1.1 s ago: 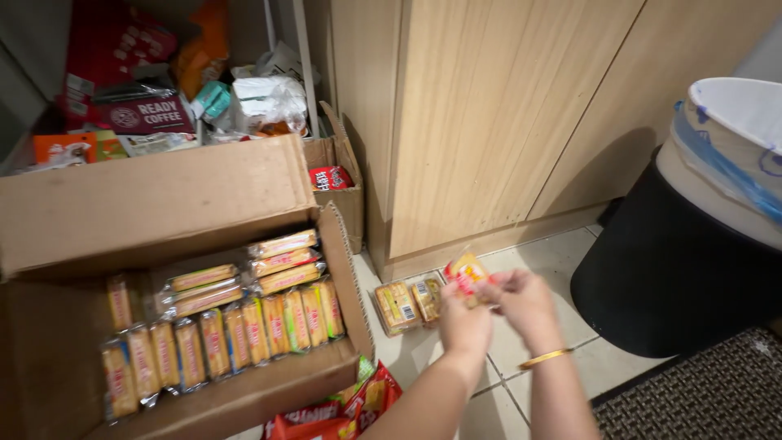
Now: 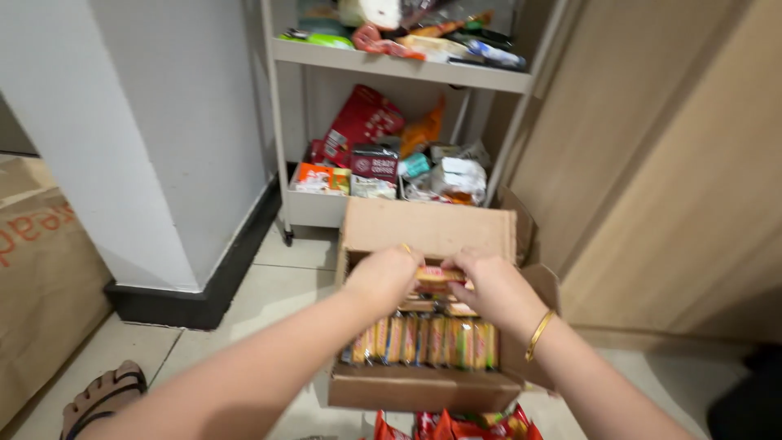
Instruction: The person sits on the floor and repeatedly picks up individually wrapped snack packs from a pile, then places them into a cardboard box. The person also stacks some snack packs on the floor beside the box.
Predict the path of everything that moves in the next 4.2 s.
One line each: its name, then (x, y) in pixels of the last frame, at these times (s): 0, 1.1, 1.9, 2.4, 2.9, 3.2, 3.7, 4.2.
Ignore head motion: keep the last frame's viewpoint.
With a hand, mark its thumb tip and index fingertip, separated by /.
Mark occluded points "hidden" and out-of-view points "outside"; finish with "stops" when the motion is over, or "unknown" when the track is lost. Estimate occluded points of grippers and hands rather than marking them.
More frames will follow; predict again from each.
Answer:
yellow snack pack with red print: (437, 275) (426, 289) (420, 291) stops
yellow wrapped snack pack: (540, 358) (540, 358) (540, 358) (538, 352) (581, 370) (657, 361) (458, 264) (413, 288)
left hand: (413, 279)/(414, 269) (406, 297)/(406, 279) (588, 403)/(586, 373) (550, 367)/(524, 353) (593, 372)/(581, 366) (655, 372)/(651, 356) (439, 274)/(445, 246) (390, 295)/(396, 274)
right hand: (450, 285)/(447, 269) (438, 295)/(432, 275) (604, 383)/(601, 380) (555, 374)/(553, 365) (615, 386)/(609, 385) (674, 386)/(664, 375) (475, 278)/(468, 255) (422, 282)/(415, 275)

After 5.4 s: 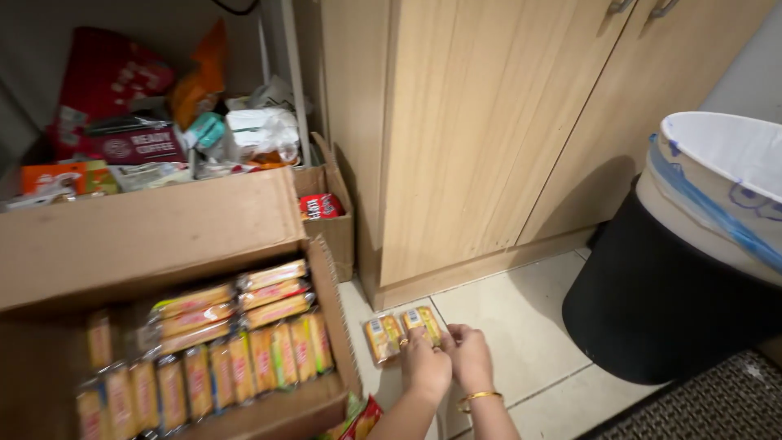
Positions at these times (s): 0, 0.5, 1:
yellow wrapped snack pack: (422, 324) (428, 320) (487, 271)
left hand: (435, 344)/(421, 328) (439, 330)/(419, 324) (459, 315)/(405, 221)
right hand: (445, 336)/(452, 330) (446, 334)/(448, 329) (513, 295)/(536, 255)

